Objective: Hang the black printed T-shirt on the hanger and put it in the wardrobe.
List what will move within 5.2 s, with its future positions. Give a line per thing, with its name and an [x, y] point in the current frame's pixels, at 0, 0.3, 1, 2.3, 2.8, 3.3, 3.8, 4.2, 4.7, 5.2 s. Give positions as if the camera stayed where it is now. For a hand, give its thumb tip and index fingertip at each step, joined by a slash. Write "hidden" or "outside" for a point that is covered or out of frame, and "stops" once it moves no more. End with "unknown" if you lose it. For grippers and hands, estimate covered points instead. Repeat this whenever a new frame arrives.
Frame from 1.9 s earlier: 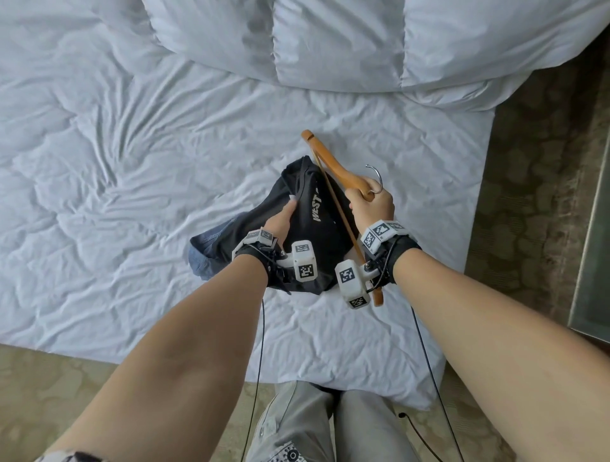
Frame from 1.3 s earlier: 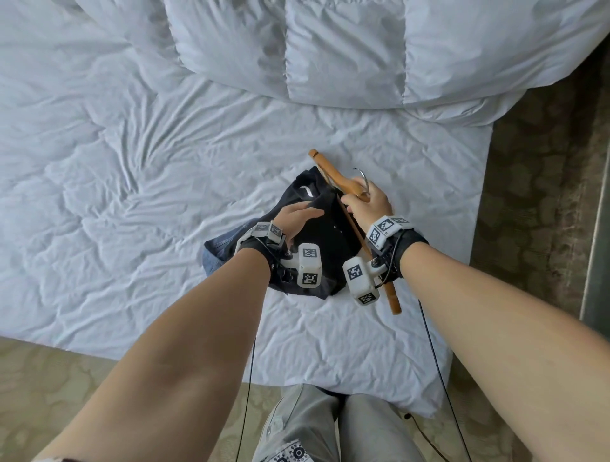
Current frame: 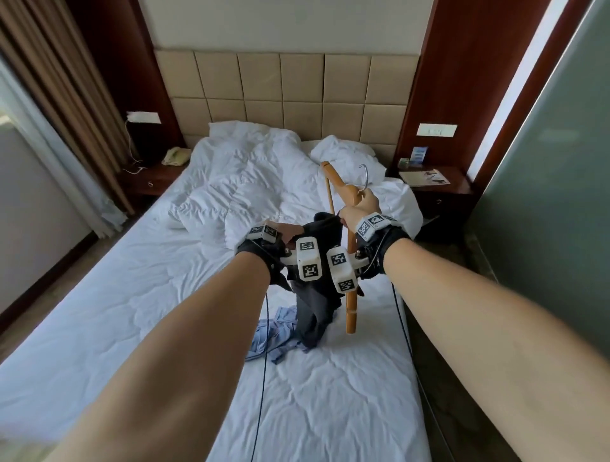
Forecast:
black printed T-shirt: [316, 281] [344, 319] [257, 300] [136, 268] [128, 296] [155, 293] [153, 274] [128, 290] [121, 287] [162, 269]
wooden hanger: [349, 210] [356, 206] [302, 185] [238, 171] [186, 166] [183, 176] [168, 167] [160, 167] [142, 167] [130, 160]
left hand: [302, 227]/[290, 228] [295, 238]/[290, 243] [244, 172]/[239, 180] [100, 128]/[117, 135] [157, 135]/[144, 158] [173, 118]/[173, 138] [190, 116]/[175, 153] [181, 124]/[152, 148] [156, 135]/[124, 145] [130, 122]/[114, 140]
right hand: [342, 212]/[350, 192] [352, 214]/[356, 188] [289, 183]/[304, 156] [243, 123]/[250, 159] [168, 114]/[191, 153] [182, 175]/[177, 169] [172, 175]/[160, 164] [164, 163]/[153, 163] [206, 183]/[204, 184] [260, 199]/[255, 200]

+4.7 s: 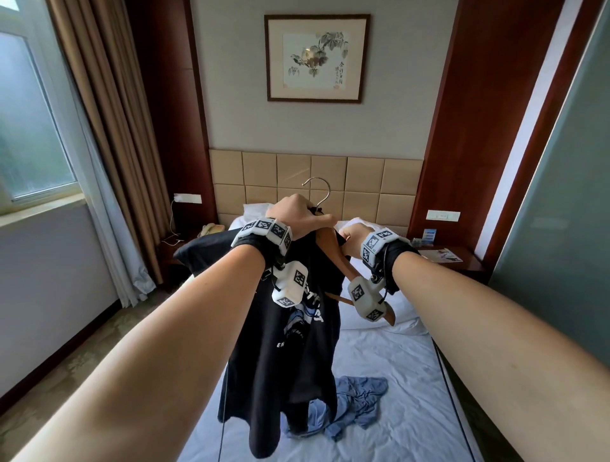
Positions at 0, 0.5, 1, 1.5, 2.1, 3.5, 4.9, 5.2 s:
black printed T-shirt: [284, 329] [309, 316] [306, 326] [315, 314] [320, 315] [342, 320] [329, 332] [322, 323]
wooden hanger: [319, 238] [312, 234] [317, 233] [309, 226] [322, 234] [398, 197] [381, 201] [378, 200]
left hand: [334, 218]/[308, 224] [324, 210]/[299, 220] [325, 211]/[303, 222] [316, 206]/[297, 219] [341, 213]/[313, 229] [307, 200]/[296, 222] [293, 210]/[288, 226] [271, 201]/[268, 220]
right hand: [342, 250]/[345, 251] [371, 264]/[375, 264] [372, 270]/[377, 269] [400, 272]/[401, 270] [370, 248]/[379, 250] [403, 206]/[406, 180] [388, 212]/[391, 183] [385, 212]/[386, 183]

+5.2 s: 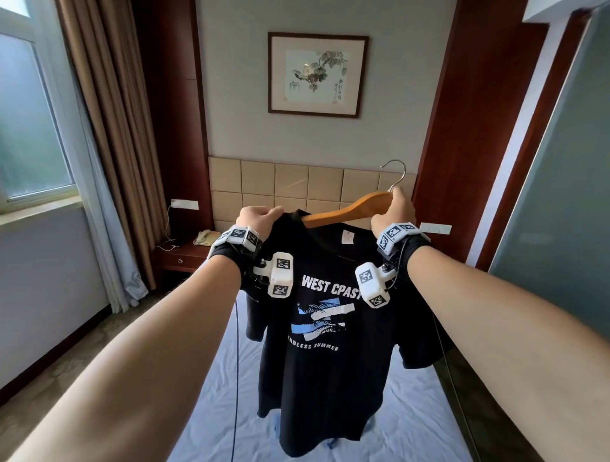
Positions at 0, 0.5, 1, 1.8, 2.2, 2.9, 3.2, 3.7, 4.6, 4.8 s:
black printed T-shirt: [326, 324] [331, 316] [328, 319] [324, 335] [313, 336] [315, 337] [316, 338] [312, 333] [324, 345] [325, 344]
wooden hanger: [379, 209] [380, 209] [377, 212] [345, 210] [323, 215] [304, 210] [309, 209] [315, 206] [351, 216] [349, 218]
left hand: [280, 207]/[276, 225] [271, 212]/[274, 222] [287, 219]/[285, 229] [308, 214]/[303, 237] [344, 198]/[324, 223] [312, 190]/[301, 217] [319, 190]/[303, 215] [326, 186]/[309, 209] [359, 193]/[348, 218] [332, 187]/[330, 214]
right hand: [386, 220]/[387, 194] [388, 220]/[388, 197] [385, 223]/[384, 200] [343, 219]/[347, 202] [321, 232]/[323, 214] [385, 222]/[381, 235] [385, 233]/[383, 248] [399, 243]/[404, 256] [351, 228]/[347, 225] [350, 234]/[354, 223]

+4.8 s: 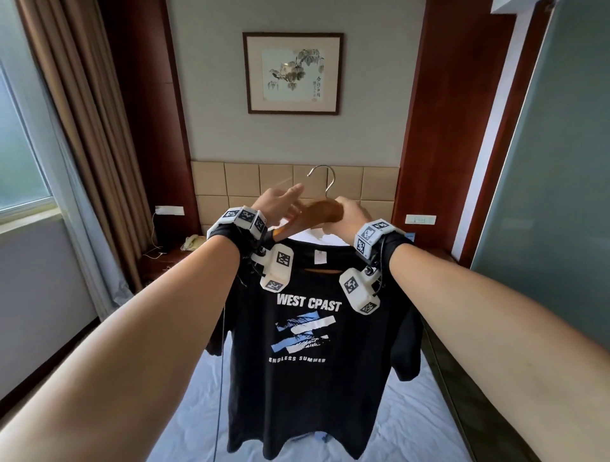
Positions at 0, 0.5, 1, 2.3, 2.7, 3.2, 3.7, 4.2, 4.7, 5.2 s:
black printed T-shirt: [305, 338] [323, 325] [366, 336] hidden hidden hidden hidden hidden hidden hidden
wooden hanger: [322, 213] [345, 203] [389, 206] hidden hidden hidden hidden hidden hidden hidden
left hand: [303, 184]/[303, 211] [290, 211]/[288, 221] [345, 201]/[345, 222] unknown
right hand: [324, 229]/[328, 218] [344, 222]/[352, 211] [390, 222]/[400, 210] unknown

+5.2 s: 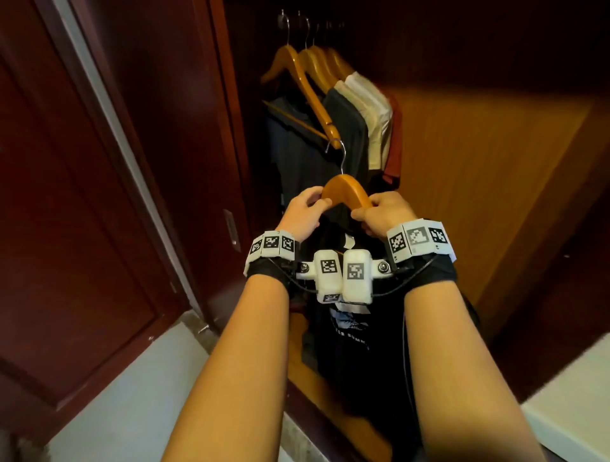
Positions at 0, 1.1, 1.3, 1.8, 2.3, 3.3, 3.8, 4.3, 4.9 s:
black printed T-shirt: [362, 329] [394, 267] [379, 251] [359, 226] [395, 244] [324, 188] [321, 175] [308, 181] [308, 181]
wooden hanger: [344, 191] [380, 140] [369, 127] [350, 115] [371, 135] [322, 59] [314, 59] stops
wooden hanger: [291, 74] [289, 68] [285, 66] [288, 67] [286, 67] [296, 87] [305, 78] [307, 76] [307, 66]
left hand: [328, 198]/[330, 190] [331, 104]/[326, 111] [320, 100]/[317, 110] [324, 94]/[322, 106] [327, 115]/[325, 119] [287, 48]/[281, 59] [296, 52]/[288, 48] [303, 49]/[288, 49] [291, 40]/[288, 36]
right hand: [350, 213]/[354, 213] [366, 135]/[383, 146] [357, 123]/[375, 132] [348, 111]/[363, 119] [369, 132]/[386, 134] [314, 54]/[326, 64] [296, 59]/[315, 66] [301, 41]/[304, 47] [302, 63]/[306, 67]

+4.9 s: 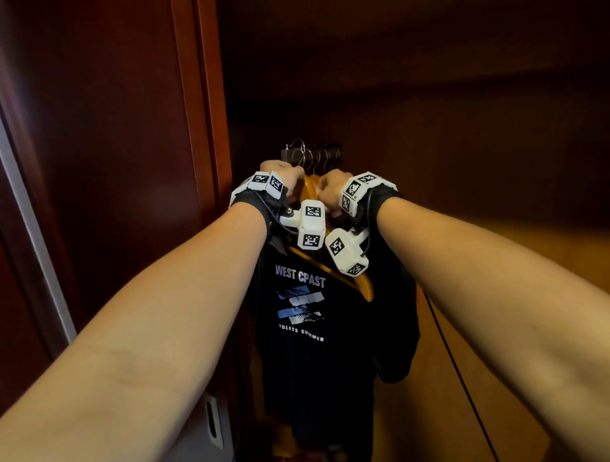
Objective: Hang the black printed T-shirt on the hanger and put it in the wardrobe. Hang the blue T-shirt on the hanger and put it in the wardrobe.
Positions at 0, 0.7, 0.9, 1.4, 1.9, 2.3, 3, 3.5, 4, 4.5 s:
wooden hanger: [310, 195] [370, 248] [392, 314] hidden hidden hidden hidden hidden hidden hidden
left hand: [302, 176]/[302, 174] [364, 233]/[360, 238] [376, 296]/[379, 283] unknown
right hand: [315, 200]/[318, 203] [385, 274]/[385, 267] [407, 345]/[409, 339] unknown

